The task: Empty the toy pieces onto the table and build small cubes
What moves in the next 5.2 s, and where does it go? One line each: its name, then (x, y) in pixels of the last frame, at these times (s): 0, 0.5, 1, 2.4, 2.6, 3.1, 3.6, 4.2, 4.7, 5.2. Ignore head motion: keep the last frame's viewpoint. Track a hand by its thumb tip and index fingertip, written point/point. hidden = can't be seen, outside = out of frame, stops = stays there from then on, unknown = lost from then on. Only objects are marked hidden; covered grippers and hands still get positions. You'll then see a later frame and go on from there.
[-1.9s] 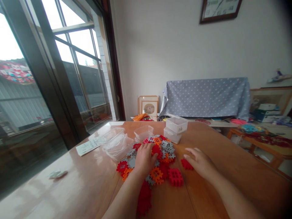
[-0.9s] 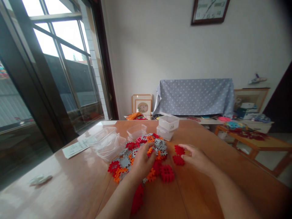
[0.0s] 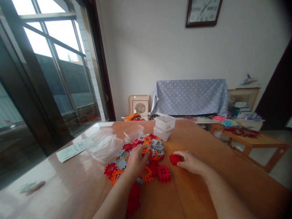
solid red toy tile: hidden hidden hidden hidden hidden (146, 159) (146, 159) (145, 159) (144, 156) (154, 158)
left hand: (148, 152)/(149, 150) (145, 152)/(146, 147) (146, 162)/(151, 152) (149, 175)/(150, 167) (148, 169)/(149, 160) (141, 156)/(141, 149) (141, 155)/(143, 155) (145, 160)/(145, 154) (140, 153)/(144, 149) (155, 157)/(153, 153)
right hand: (179, 164)/(173, 157) (179, 162)/(173, 153) (176, 154)/(173, 149) (174, 154)/(172, 150) (174, 154)/(171, 150) (172, 156)/(170, 152) (172, 156)/(170, 151) (172, 156)/(169, 151) (172, 155)/(169, 151) (161, 166)/(159, 150)

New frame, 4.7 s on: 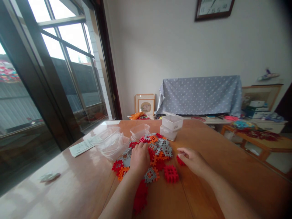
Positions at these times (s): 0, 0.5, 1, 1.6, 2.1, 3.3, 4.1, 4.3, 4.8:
solid red toy tile: (151, 155) (161, 157) (166, 155) (184, 148) (184, 157) (181, 158) stops
left hand: (147, 152)/(151, 148) (163, 156)/(160, 152) (161, 151)/(163, 150) (161, 150)/(159, 148) (154, 147)/(153, 147) (146, 148)/(145, 148) (159, 170)/(160, 170) (159, 167)/(161, 168) (151, 155)/(152, 158)
right hand: (179, 155)/(176, 151) (169, 165)/(166, 149) (170, 165)/(166, 149) (184, 155)/(182, 143) (185, 162)/(182, 152) (182, 157)/(180, 149) (178, 155)/(176, 150) (178, 155)/(176, 150) (177, 156)/(175, 152)

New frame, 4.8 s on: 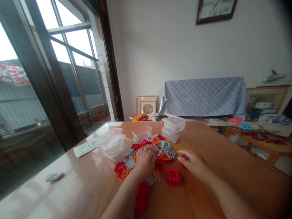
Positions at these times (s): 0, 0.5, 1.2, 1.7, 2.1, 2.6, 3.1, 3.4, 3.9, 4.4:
solid red toy tile: hidden hidden hidden (164, 157) (171, 160) (187, 157) (185, 160) stops
solid red toy tile: hidden hidden hidden hidden hidden (143, 191) (143, 191) (143, 191) (143, 191) (138, 202)
left hand: (153, 157)/(154, 160) (161, 175)/(161, 169) (152, 151)/(152, 153) (162, 153)/(159, 155) (169, 158)/(163, 155) (159, 149)/(156, 152) (158, 149)/(155, 152) (157, 149)/(155, 151) (147, 146)/(145, 146) (142, 144)/(141, 146)
right hand: (180, 158)/(177, 154) (180, 158)/(177, 154) (179, 158)/(177, 154) (173, 164)/(171, 149) (174, 166)/(170, 151) (190, 161)/(186, 152) (188, 165)/(184, 157) (187, 162)/(184, 154) (178, 160)/(173, 156) outside/(133, 189)

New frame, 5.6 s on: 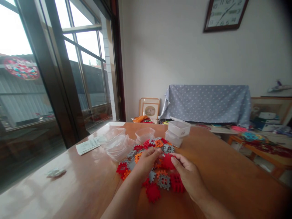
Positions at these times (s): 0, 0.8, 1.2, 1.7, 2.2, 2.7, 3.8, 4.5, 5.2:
solid red toy tile: (168, 161) (182, 155) (191, 163) (191, 165) (191, 166) (191, 166) (191, 166) hidden hidden
solid red toy tile: (153, 193) (153, 193) (153, 193) (153, 193) (153, 193) (158, 194) hidden (175, 159) (193, 161)
left hand: (161, 150)/(162, 156) (168, 156)/(166, 159) (162, 151)/(160, 155) (161, 151)/(159, 155) (158, 149)/(157, 153) (155, 147)/(154, 152) (157, 148)/(155, 153) (168, 158)/(164, 159) (163, 152)/(162, 157)
right hand: (173, 159)/(169, 155) (184, 163)/(181, 149) (194, 169)/(189, 158) (195, 172)/(188, 161) (191, 166)/(187, 154) (156, 207)/(153, 192) (160, 185)/(156, 187) (175, 164)/(175, 148) (194, 166)/(190, 155)

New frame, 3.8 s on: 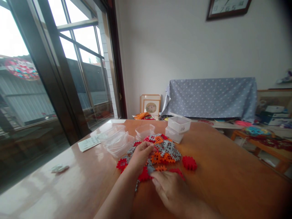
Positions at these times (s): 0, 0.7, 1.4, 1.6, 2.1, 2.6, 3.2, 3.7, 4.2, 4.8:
solid red toy tile: hidden (169, 155) (191, 157) (190, 159) (190, 160) (184, 162) (184, 162) (184, 162) hidden hidden
solid red toy tile: (145, 175) (145, 175) (145, 175) (145, 175) (145, 175) (145, 175) (140, 176) (149, 158) (166, 158) (193, 155)
left hand: (155, 144)/(153, 149) (165, 154)/(162, 155) (161, 148)/(160, 153) (160, 148)/(159, 152) (160, 147)/(158, 152) (149, 141)/(146, 145) (146, 141)/(145, 144) (150, 142)/(149, 148) (166, 153)/(163, 157) (165, 157)/(164, 158)
right hand: (157, 180)/(153, 182) (173, 160)/(173, 144) (193, 161)/(190, 150) (193, 164)/(189, 153) (193, 165)/(189, 153) (176, 161)/(172, 155) (144, 184)/(140, 171) (157, 160)/(153, 161) (171, 163)/(169, 149) (195, 160)/(191, 148)

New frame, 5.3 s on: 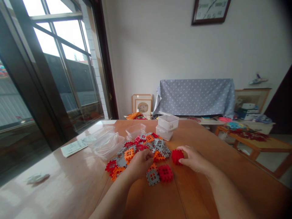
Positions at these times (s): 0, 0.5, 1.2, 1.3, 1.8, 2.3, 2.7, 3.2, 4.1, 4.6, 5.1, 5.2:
red lattice toy tile: hidden hidden hidden hidden hidden hidden (143, 146) (146, 149) (153, 148) (161, 154) (164, 156) (165, 160)
grey window toy tile: (153, 176) (153, 176) (154, 176) (152, 173) (148, 163) hidden hidden hidden hidden hidden hidden hidden
orange lattice toy tile: (151, 168) (151, 168) (150, 172) (150, 173) (149, 177) hidden hidden hidden hidden hidden hidden hidden
left hand: (153, 160)/(154, 160) (152, 169)/(154, 166) (154, 184)/(155, 170) (153, 181)/(155, 169) (147, 171)/(152, 161) (134, 155)/(135, 146) (141, 152)/(143, 144) (145, 153)/(147, 147) (151, 151)/(148, 151) (161, 156)/(157, 155) (160, 156)/(157, 159) (158, 155)/(156, 159)
right hand: (181, 159)/(177, 151) (179, 153)/(177, 145) (175, 151)/(173, 146) (175, 151)/(173, 146) (172, 152)/(170, 147) (172, 152)/(169, 148) (169, 153)/(166, 150) (169, 154)/(166, 151) (166, 157)/(164, 145) (164, 155)/(159, 150) (165, 163)/(162, 149) (167, 167)/(162, 153)

